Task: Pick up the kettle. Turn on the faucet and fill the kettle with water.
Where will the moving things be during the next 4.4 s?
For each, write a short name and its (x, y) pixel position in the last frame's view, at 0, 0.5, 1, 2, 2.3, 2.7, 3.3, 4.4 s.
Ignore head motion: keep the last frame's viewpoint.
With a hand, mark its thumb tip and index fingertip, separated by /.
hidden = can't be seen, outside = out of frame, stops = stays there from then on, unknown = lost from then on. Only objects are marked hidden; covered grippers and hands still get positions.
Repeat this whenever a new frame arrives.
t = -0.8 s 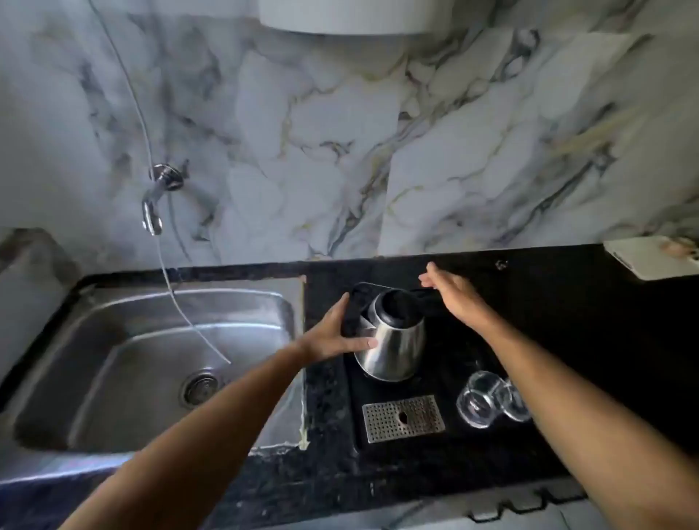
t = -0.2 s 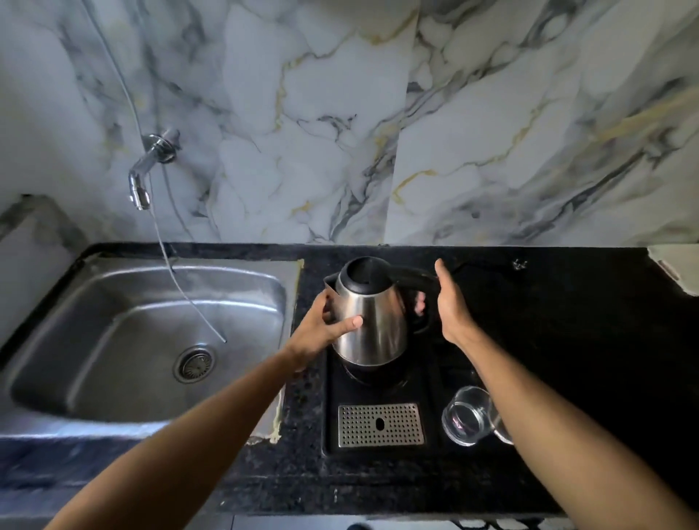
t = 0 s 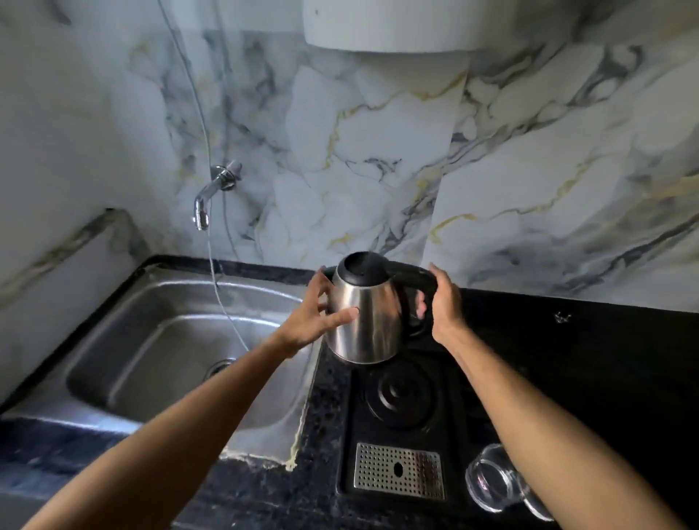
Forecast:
stainless steel electric kettle: (366, 310) (252, 293) (204, 286) (205, 273) (202, 272) stops
chrome faucet knob: (201, 217) (201, 217) (201, 217) (190, 211) stops
left hand: (359, 312)/(336, 273) (257, 270)/(240, 246) (223, 224)/(220, 195) (202, 214)/(192, 213) (160, 175)/(185, 203) (143, 168)/(188, 202) (140, 167)/(187, 201) (147, 171)/(188, 202)
right hand: (426, 266)/(417, 292) (302, 249)/(294, 274) (262, 259)/(251, 276) (249, 246)/(238, 262) (249, 243)/(235, 260) stops

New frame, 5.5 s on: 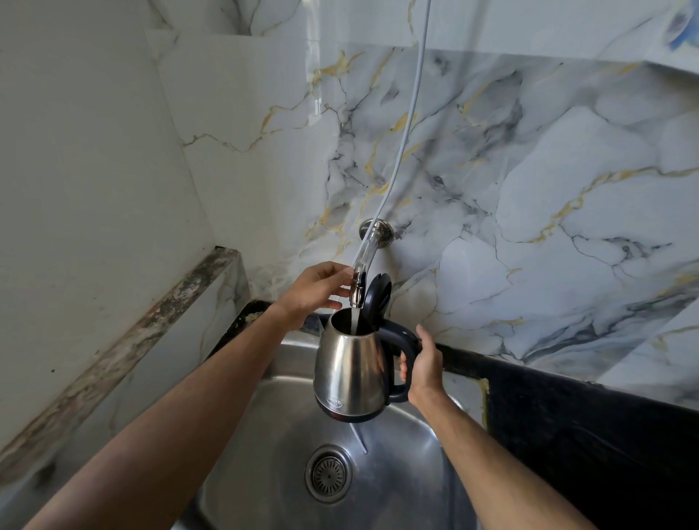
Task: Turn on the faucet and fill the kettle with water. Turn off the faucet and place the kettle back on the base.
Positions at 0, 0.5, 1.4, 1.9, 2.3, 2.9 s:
stainless steel electric kettle: (353, 366) (353, 367) (447, 434) (604, 497) outside outside
left hand: (351, 271)/(353, 277) (361, 295)/(355, 285) (439, 371)/(442, 362) (603, 439)/(604, 421) outside outside
right hand: (416, 330)/(400, 353) (416, 329)/(402, 357) (510, 396)/(499, 420) (698, 455)/(685, 495) outside outside

